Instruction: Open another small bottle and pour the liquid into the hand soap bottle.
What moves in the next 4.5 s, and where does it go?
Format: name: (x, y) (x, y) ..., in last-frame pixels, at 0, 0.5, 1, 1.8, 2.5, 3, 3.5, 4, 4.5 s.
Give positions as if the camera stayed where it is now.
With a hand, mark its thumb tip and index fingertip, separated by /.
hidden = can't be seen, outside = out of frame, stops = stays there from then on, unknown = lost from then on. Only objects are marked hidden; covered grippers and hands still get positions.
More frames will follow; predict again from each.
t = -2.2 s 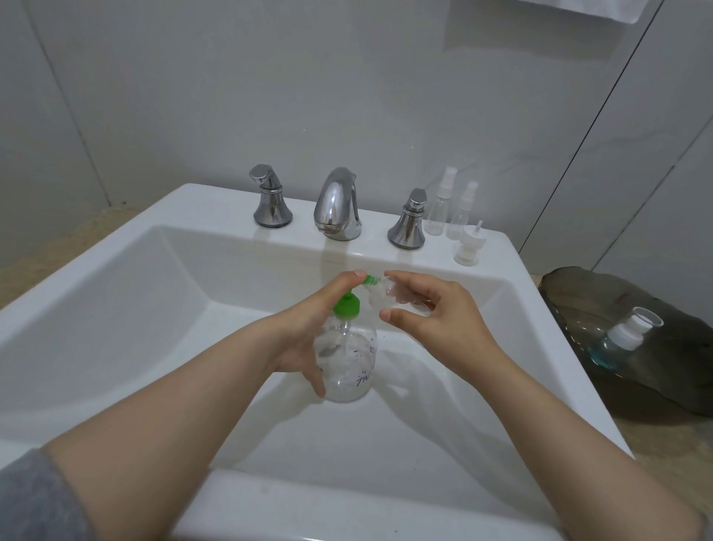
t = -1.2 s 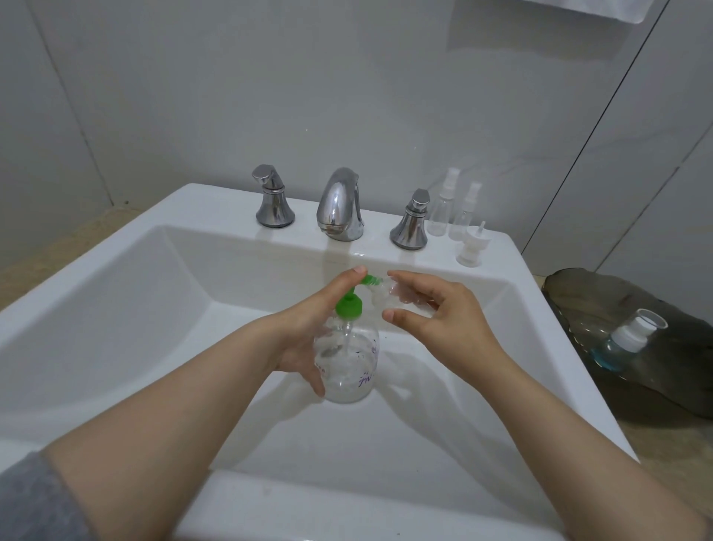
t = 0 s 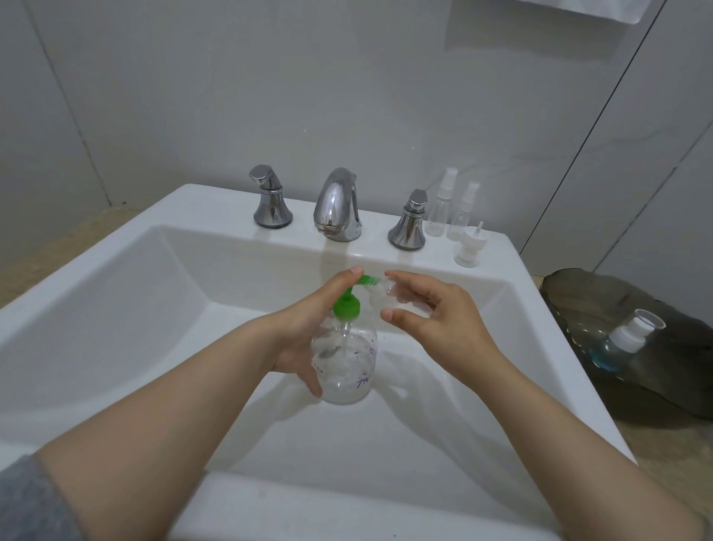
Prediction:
left hand: (368, 270)/(361, 303) (360, 277)/(359, 305) (362, 277)/(358, 307) (358, 282)/(360, 304) (364, 274)/(356, 302) (360, 284)/(365, 303) (370, 270)/(359, 298) (358, 283)/(363, 304) (361, 274)/(356, 303)

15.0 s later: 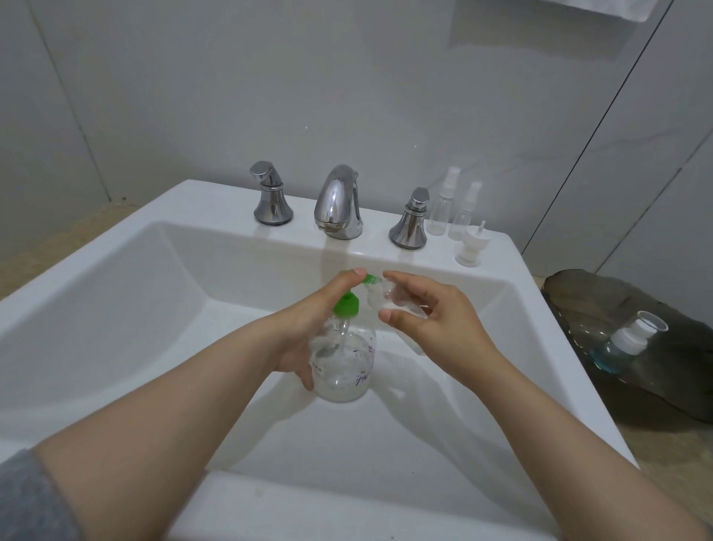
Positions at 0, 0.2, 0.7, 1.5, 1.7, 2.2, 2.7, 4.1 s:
left hand: (371, 268)/(360, 295) (364, 280)/(366, 303) (371, 268)/(361, 296) (367, 279)/(365, 302) (365, 269)/(356, 299) (368, 269)/(359, 291) (356, 276)/(360, 302) (371, 264)/(356, 296)
right hand: (382, 312)/(384, 271) (380, 317)/(380, 277) (382, 313)/(383, 270) (380, 317)/(381, 276) (381, 312)/(383, 270) (380, 313)/(386, 272) (380, 319)/(382, 286) (382, 311)/(383, 277)

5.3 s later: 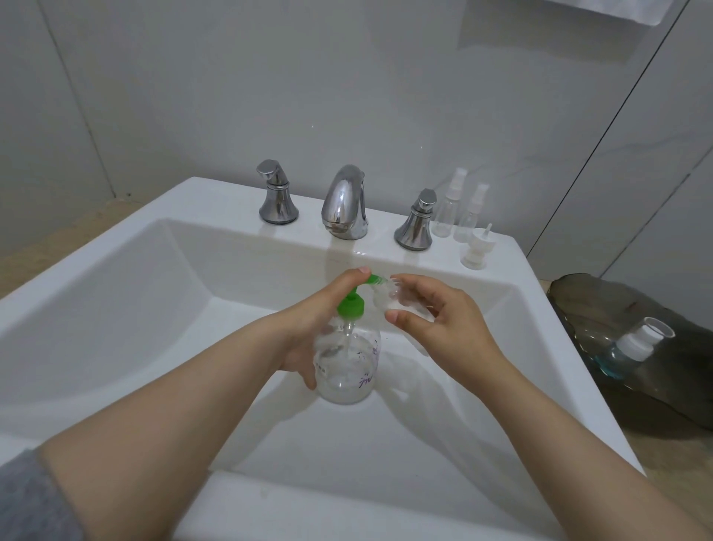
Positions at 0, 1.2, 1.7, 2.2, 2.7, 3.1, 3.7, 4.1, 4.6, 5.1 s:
left hand: (376, 268)/(365, 295) (378, 268)/(360, 297) (374, 271)/(362, 298) (370, 273)/(365, 303) (368, 274)/(363, 303) (368, 282)/(369, 301) (380, 264)/(363, 299) (365, 276)/(362, 306) (362, 277)/(358, 310) (367, 275)/(361, 302)
right hand: (388, 312)/(389, 276) (389, 315)/(388, 280) (396, 329)/(388, 280) (399, 328)/(398, 284) (400, 332)/(398, 287) (401, 338)/(397, 301) (400, 333)/(397, 294) (399, 331)/(399, 290) (397, 334)/(397, 295) (398, 330)/(401, 288)

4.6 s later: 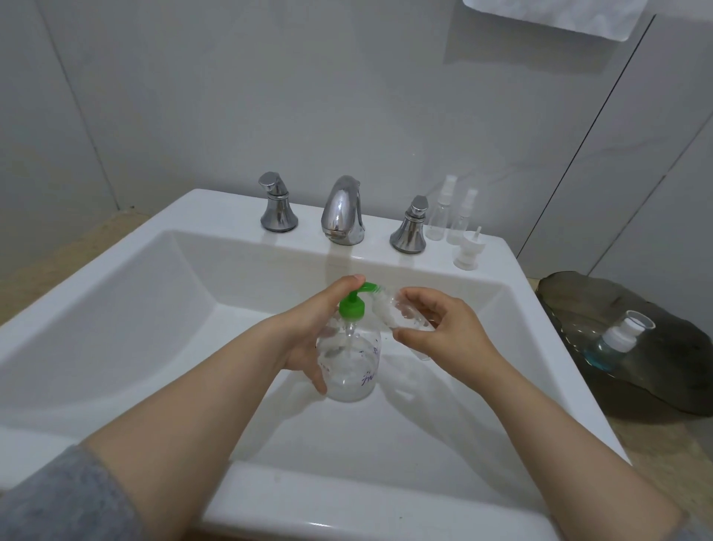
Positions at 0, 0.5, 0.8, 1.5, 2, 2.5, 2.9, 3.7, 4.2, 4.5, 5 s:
left hand: (360, 280)/(358, 311) (366, 278)/(360, 304) (362, 285)/(363, 305) (366, 274)/(357, 300) (364, 279)/(359, 304) (365, 275)/(358, 300) (362, 282)/(362, 298) (373, 273)/(358, 303) (362, 285)/(361, 306) (368, 278)/(357, 306) (372, 279)/(362, 302)

